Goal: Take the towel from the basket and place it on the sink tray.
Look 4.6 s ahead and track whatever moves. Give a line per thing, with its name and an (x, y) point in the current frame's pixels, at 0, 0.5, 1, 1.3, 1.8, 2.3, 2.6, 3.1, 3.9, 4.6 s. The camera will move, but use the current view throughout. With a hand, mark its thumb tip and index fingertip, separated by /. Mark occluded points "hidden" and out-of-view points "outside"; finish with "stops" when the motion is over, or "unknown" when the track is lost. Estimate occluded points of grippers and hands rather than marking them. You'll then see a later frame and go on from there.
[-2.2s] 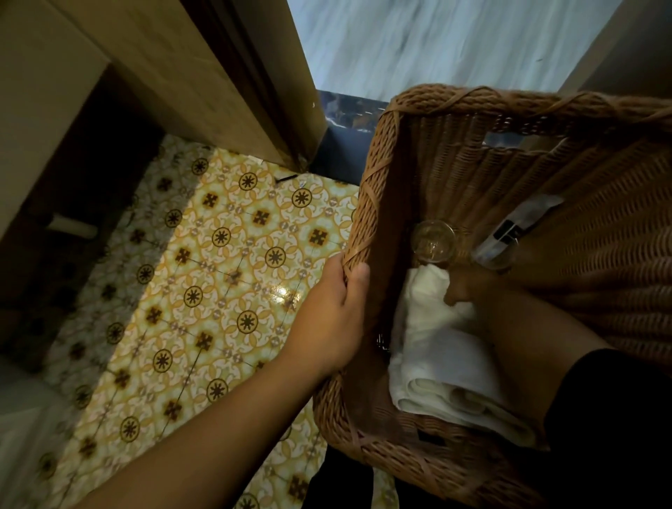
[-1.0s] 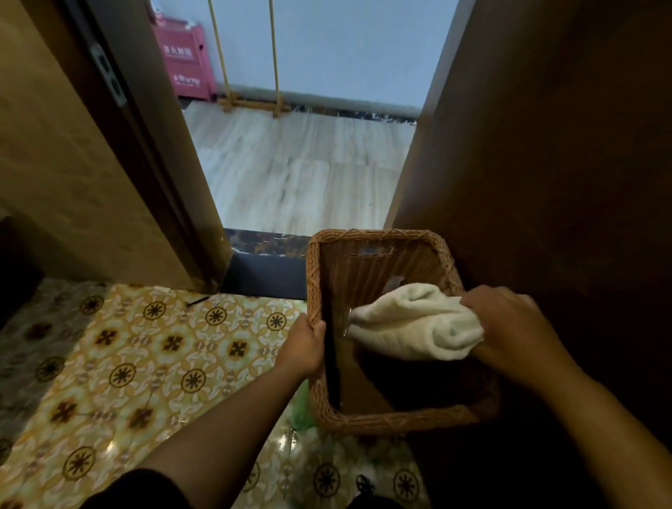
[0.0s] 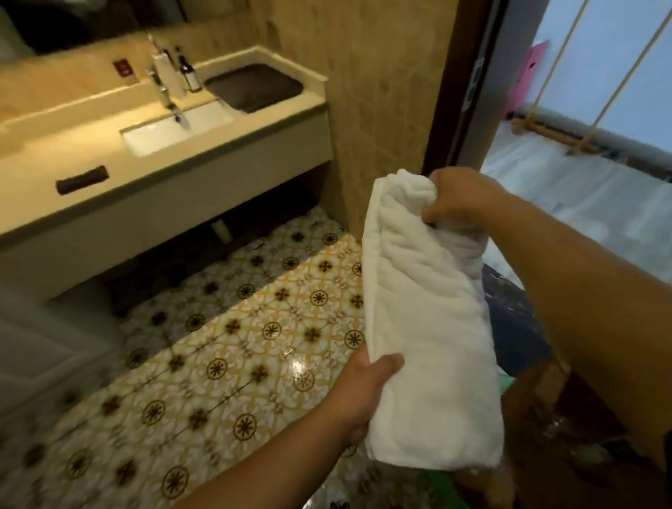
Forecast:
folded white towel: (430, 325) (321, 240) (303, 149) (295, 99) (270, 75) (265, 66) (272, 71) (278, 86) (272, 77) (266, 73)
left hand: (400, 361)/(404, 341) (295, 270)/(301, 255) (284, 170)/(288, 163) (282, 115)/(285, 113) (260, 79)/(263, 82) (257, 70)/(259, 74) (267, 74)/(268, 77) (269, 90)/(270, 89) (276, 71)/(271, 76) (259, 70)/(258, 73)
right hand: (417, 221)/(427, 200) (304, 159)/(306, 145) (290, 86)/(293, 75) (277, 47)/(278, 37) (253, 34)/(254, 26) (242, 34)/(240, 27) (248, 47)/(245, 45) (254, 64)/(252, 62) (254, 67)/(256, 66) (272, 65)/(275, 68)

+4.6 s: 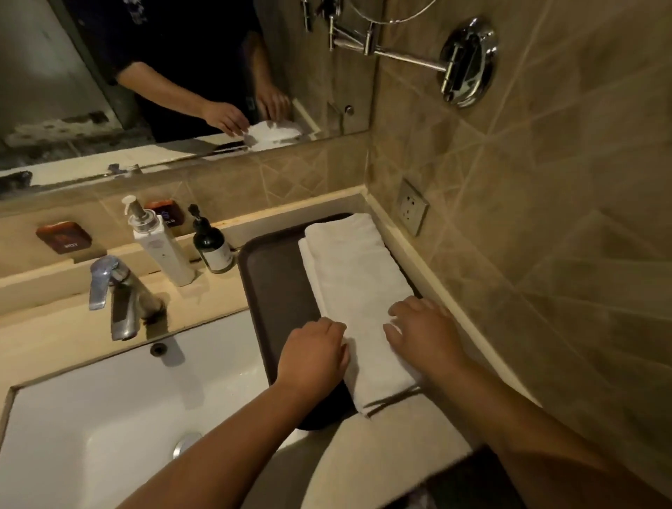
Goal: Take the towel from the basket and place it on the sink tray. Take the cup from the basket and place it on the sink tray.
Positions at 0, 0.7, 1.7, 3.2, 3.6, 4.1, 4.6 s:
left hand: (351, 341)/(345, 329) outside unknown
right hand: (387, 325)/(390, 316) outside unknown

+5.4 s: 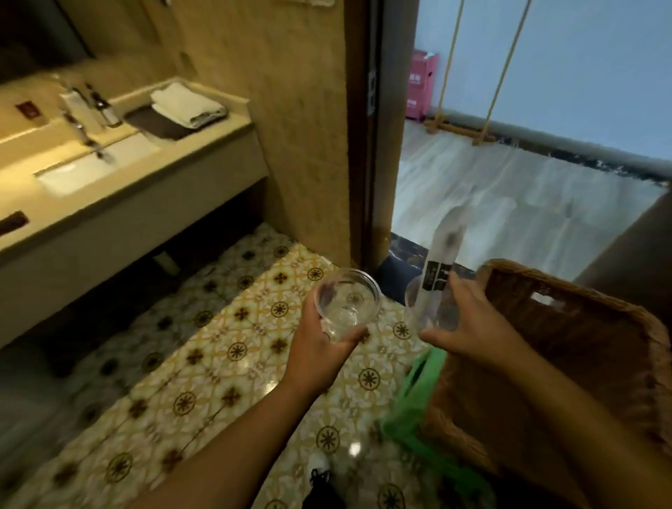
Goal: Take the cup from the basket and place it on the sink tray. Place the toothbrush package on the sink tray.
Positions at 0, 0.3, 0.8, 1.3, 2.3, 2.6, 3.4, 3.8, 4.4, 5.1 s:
clear plastic cup: (348, 303) (234, 269) (150, 199) (147, 132) (136, 103) (138, 109) stops
clear plastic cup: (432, 305) (306, 254) (208, 189) (185, 119) (154, 92) (154, 103) stops
white toothbrush package with black label: (439, 269) (298, 221) (190, 157) (167, 88) (136, 65) (137, 76) (138, 75) (134, 70) (137, 73) (120, 38)
left hand: (369, 327)/(329, 279) (254, 284)/(214, 253) (167, 209)/(130, 188) (162, 137)/(130, 127) (144, 105)/(125, 101) (147, 110)/(129, 108) (149, 114)/(131, 108) (150, 113)/(128, 106) (149, 112)/(126, 107) (139, 103)/(119, 100)
right hand: (413, 332)/(437, 267) (290, 278)/(308, 221) (194, 203)/(207, 164) (179, 126)/(176, 102) (147, 94)/(148, 82) (150, 103)/(152, 92) (151, 104)/(154, 95) (148, 101)/(153, 91) (144, 86)/(148, 90) (134, 58)/(132, 55)

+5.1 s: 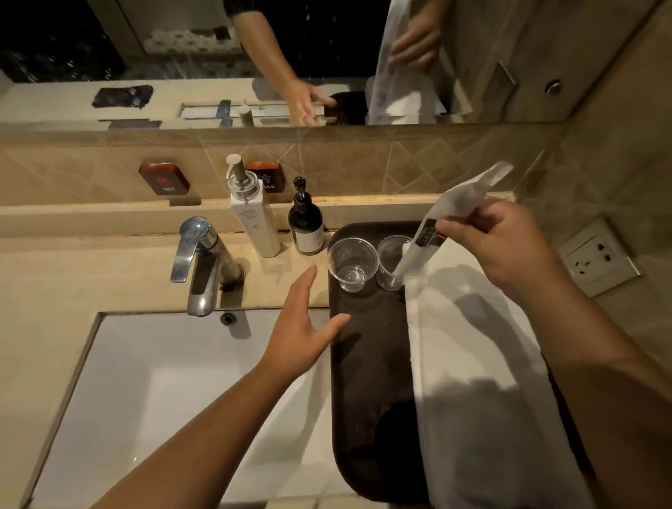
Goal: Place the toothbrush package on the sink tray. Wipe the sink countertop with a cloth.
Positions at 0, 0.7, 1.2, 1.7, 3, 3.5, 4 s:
white toothbrush package with black label: (441, 224) (375, 411) (376, 391) (378, 391) (356, 445) (356, 445) hidden
left hand: (349, 313)/(317, 264) (371, 411)/(372, 385) (369, 400)/(370, 380) (359, 413)/(364, 384) (332, 392)/(324, 352) (267, 425)/(253, 391) outside
right hand: (435, 220)/(436, 209) (379, 365)/(388, 379) (371, 347)/(380, 318) (371, 347)/(381, 323) (353, 397)/(361, 340) (307, 418)/(316, 357) outside

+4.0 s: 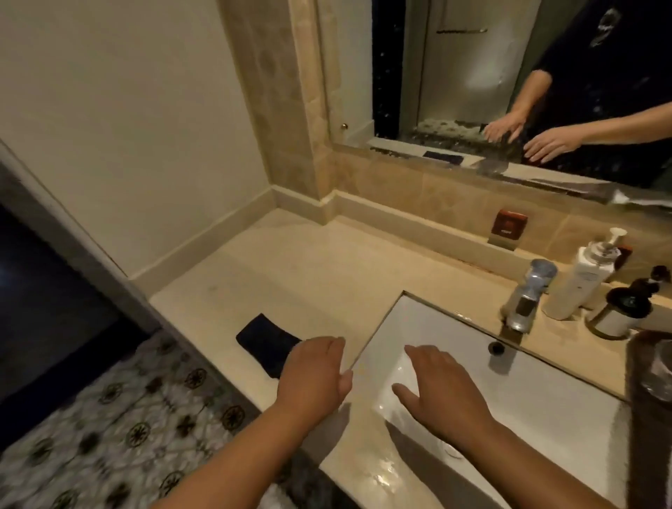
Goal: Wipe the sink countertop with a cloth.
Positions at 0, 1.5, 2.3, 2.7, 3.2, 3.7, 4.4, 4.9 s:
dark folded cloth: (267, 344) (295, 329) (299, 275) (262, 369) (273, 330) (377, 248) (291, 351) (217, 424)
left hand: (352, 370)/(341, 342) (221, 290)/(203, 281) stops
right hand: (391, 381)/(403, 340) (282, 300)/(273, 306) (278, 276)/(282, 267) (241, 374)/(231, 357) (254, 299)/(256, 307) (361, 240)/(364, 233) (269, 359)/(263, 337) (216, 394)/(209, 388)

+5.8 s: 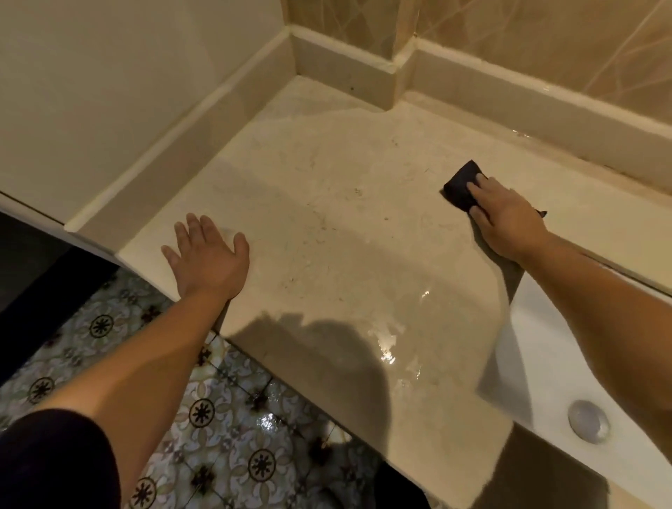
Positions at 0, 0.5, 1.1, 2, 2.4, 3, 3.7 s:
dark folded cloth: (483, 195) (378, 413) (434, 296) (357, 369) (294, 454) outside (418, 279)
left hand: (237, 237)/(199, 219) (236, 236)/(199, 220) (237, 235)/(199, 218) (236, 236)/(199, 219) (237, 241)/(208, 223) outside (356, 291)/(368, 286)
right hand: (474, 207)/(475, 187) (366, 452)/(349, 402) (450, 275)/(422, 258) (345, 436)/(326, 361) (309, 459)/(293, 431) outside (461, 311)/(448, 297)

